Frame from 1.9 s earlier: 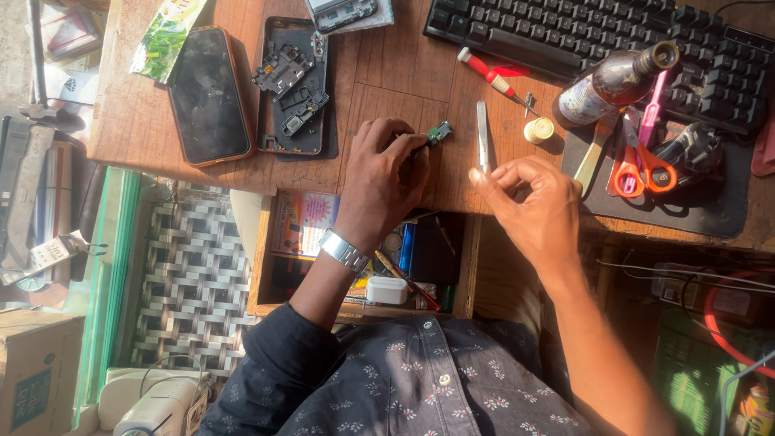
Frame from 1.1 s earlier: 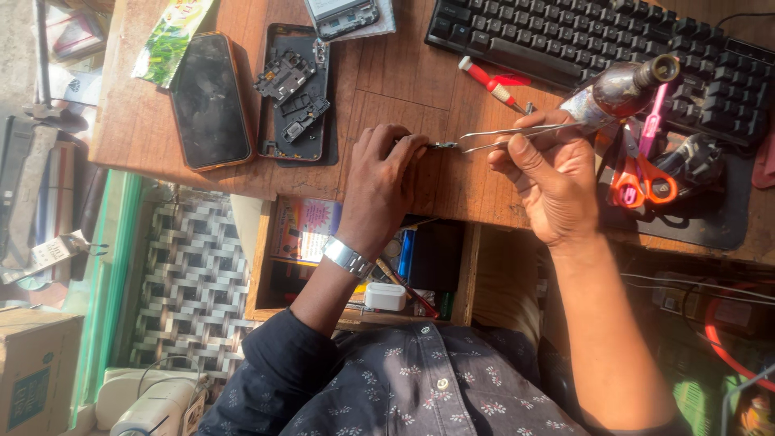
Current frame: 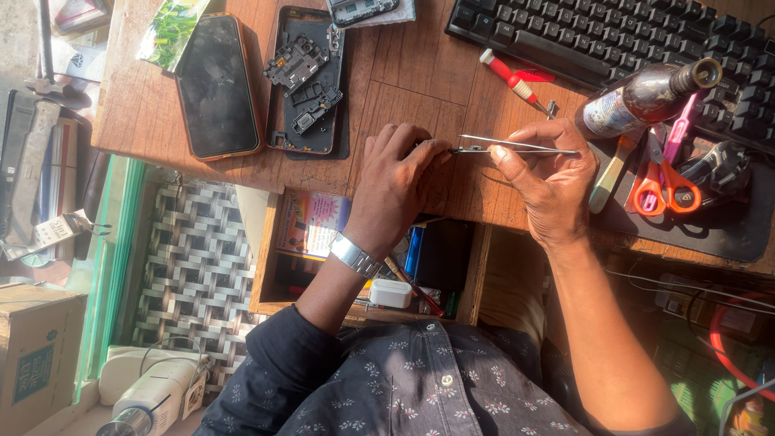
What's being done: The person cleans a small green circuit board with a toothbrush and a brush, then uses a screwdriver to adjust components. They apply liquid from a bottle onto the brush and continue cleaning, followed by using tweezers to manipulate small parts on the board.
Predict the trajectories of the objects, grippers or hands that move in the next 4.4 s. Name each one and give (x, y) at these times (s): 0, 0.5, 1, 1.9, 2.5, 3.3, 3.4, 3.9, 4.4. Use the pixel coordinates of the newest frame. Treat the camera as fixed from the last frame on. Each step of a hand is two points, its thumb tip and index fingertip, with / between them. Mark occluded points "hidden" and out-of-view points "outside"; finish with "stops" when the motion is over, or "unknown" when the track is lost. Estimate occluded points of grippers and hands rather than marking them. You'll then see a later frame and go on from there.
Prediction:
metal tweezers: (519, 145) (521, 145) (518, 149) (522, 148) (518, 151) (512, 157) (524, 152) (517, 154) (499, 168)
right hand: (499, 154)/(518, 141) (504, 154)/(523, 139) (495, 158)/(513, 144) (503, 157)/(522, 143) (498, 156)/(516, 143) (491, 158)/(509, 149) (501, 159)/(521, 148) (496, 162)/(513, 149) (482, 161)/(493, 165)

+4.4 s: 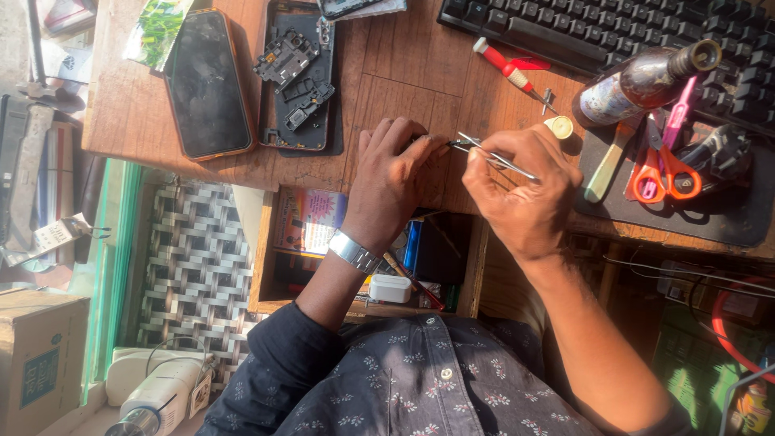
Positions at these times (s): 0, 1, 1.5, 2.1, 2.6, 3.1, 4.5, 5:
metal tweezers: (496, 159) (532, 172) (559, 144) (527, 155) (519, 156) (518, 157) (509, 161) (511, 160)
left hand: (431, 170)/(442, 140) (431, 166)/(445, 137) (427, 165)/(445, 137) (434, 165)/(447, 137) (434, 167)/(446, 139) (434, 169)/(448, 140) (428, 178)/(437, 145) (424, 201)/(433, 149)
right hand: (480, 152)/(490, 156) (506, 180)/(512, 161) (550, 156)/(556, 134) (505, 155)/(512, 145) (496, 155)/(494, 145) (492, 156)/(492, 148) stops

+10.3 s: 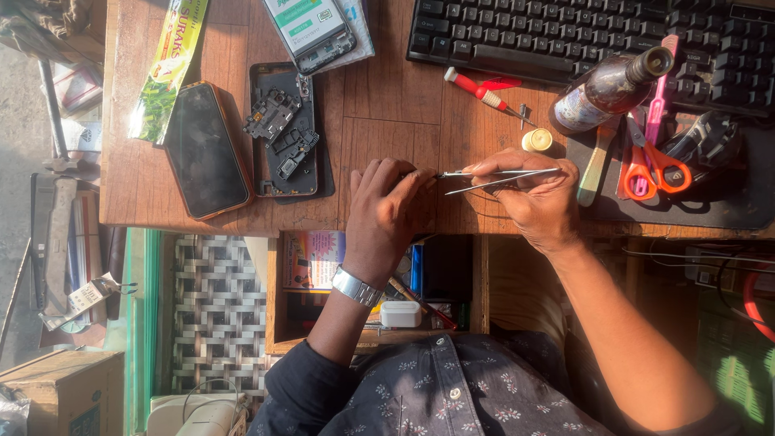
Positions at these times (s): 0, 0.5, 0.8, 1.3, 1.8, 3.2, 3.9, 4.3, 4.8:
right hand: (485, 178)/(476, 172) (489, 182)/(477, 173) (492, 178)/(481, 170) (474, 178)/(469, 171) (471, 181)/(467, 173) (483, 186)/(473, 178) (471, 185)/(469, 177) stops

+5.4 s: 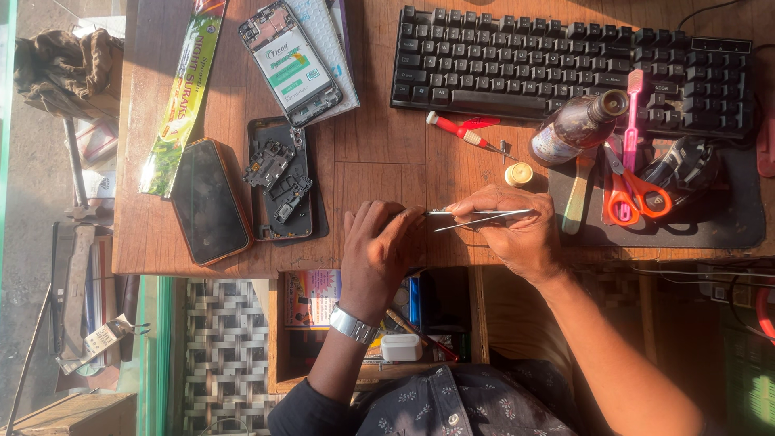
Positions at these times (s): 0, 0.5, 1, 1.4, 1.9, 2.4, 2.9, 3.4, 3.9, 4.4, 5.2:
metal tweezers: (483, 216) (485, 214) (484, 213) (484, 214) (486, 208) (484, 212) (486, 209) (491, 217) (508, 207) (506, 227) (506, 233)
right hand: (466, 216)/(459, 209) (465, 214)/(460, 208) (463, 213)/(459, 208) (465, 214)/(458, 208) (474, 216)/(463, 204) (466, 215)/(459, 207) (473, 212)/(464, 205) (474, 216)/(467, 209) (485, 214)/(485, 200) (488, 236)/(484, 220) (482, 237)/(479, 222)

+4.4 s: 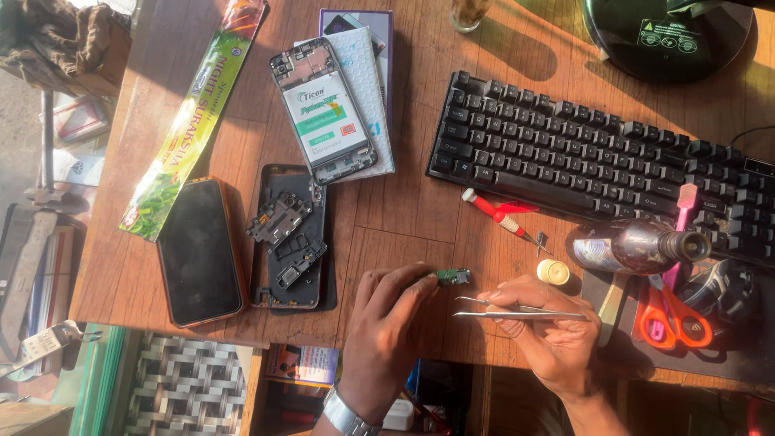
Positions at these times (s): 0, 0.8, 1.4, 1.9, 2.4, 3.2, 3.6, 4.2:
small green circuit board: (451, 277) (460, 294) (460, 291) stops

